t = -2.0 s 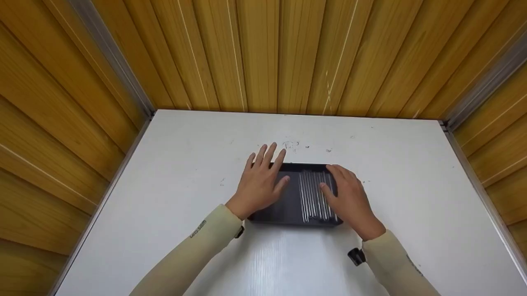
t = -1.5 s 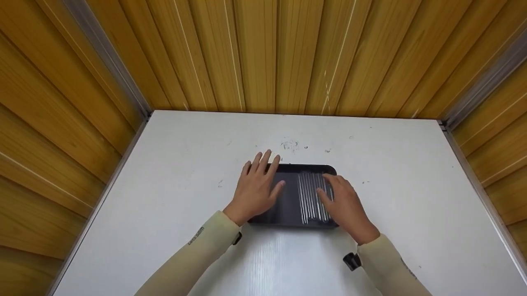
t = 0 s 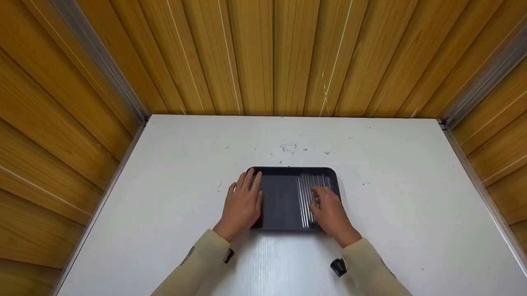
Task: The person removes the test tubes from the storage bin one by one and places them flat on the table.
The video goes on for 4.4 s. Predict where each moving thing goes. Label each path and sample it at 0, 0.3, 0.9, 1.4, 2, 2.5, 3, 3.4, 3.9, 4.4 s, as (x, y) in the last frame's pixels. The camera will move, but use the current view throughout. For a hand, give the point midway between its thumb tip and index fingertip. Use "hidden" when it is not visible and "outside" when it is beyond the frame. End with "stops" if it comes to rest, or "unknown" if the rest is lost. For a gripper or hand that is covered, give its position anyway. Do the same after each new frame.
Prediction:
clear glass test tube: (301, 201) (301, 201) (301, 201) (301, 201) (301, 201) (296, 200) (285, 200) (263, 205) stops
left hand: (265, 184) (262, 186) (256, 191) (253, 194) (251, 197) stops
right hand: (316, 198) (314, 199) (313, 201) (310, 202) (308, 202) (304, 201) (301, 201) (301, 200) (301, 198) (304, 198)

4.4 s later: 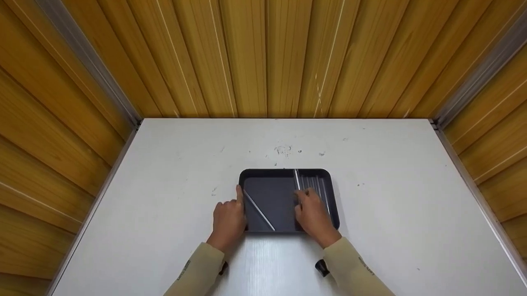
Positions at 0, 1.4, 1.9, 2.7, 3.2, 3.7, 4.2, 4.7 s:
clear glass test tube: (299, 193) (318, 189) (327, 187) (336, 189) (337, 192) (338, 194) stops
right hand: (300, 200) (317, 197) (326, 195) (337, 196) (340, 196) stops

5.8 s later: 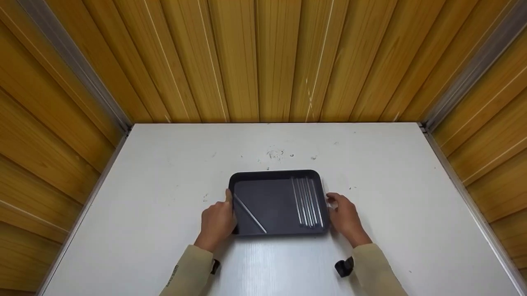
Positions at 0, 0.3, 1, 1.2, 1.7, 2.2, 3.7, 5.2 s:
right hand: (334, 203) (335, 203) (330, 194) (324, 193) (307, 197) (298, 203) (272, 220) (261, 225)

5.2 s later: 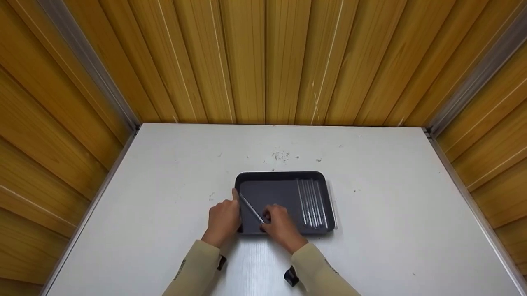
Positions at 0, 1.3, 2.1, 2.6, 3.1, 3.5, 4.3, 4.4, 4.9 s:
clear glass test tube: (254, 211) (260, 209) (270, 197) (279, 193) (290, 188) (301, 185) (321, 185) (323, 185) (340, 189)
right hand: (266, 225) (269, 220) (280, 211) (289, 207) (301, 204) (311, 201) (328, 200) (331, 200) (346, 203)

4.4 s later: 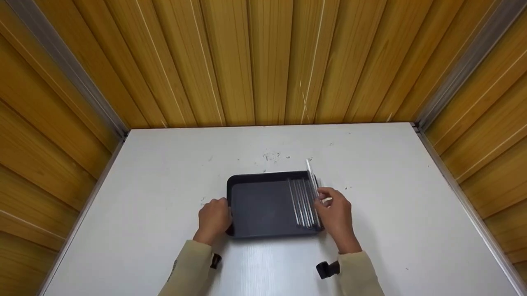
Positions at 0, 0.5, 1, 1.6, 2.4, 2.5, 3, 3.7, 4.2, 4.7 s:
clear glass test tube: (314, 184) (331, 187) (333, 191) (331, 196) (330, 198) (329, 199) (328, 202) stops
right hand: (321, 199) (337, 201) (341, 205) (339, 208) (338, 208) (338, 209) (337, 211) (333, 207) (329, 203) (316, 203)

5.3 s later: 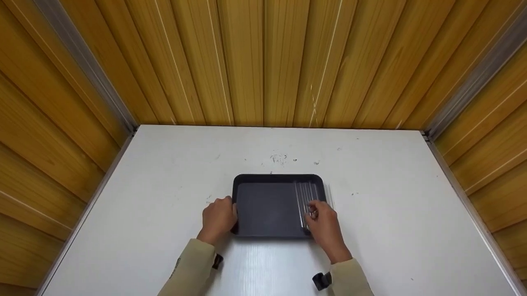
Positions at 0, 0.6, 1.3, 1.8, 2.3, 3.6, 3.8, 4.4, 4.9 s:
clear glass test tube: (299, 204) (299, 204) (295, 204) (288, 204) (289, 201) (311, 194) (314, 193) (324, 194) (336, 198)
right hand: (310, 213) (304, 214) (300, 216) (299, 218) (301, 215) (320, 209) (323, 209) (333, 211) (345, 213)

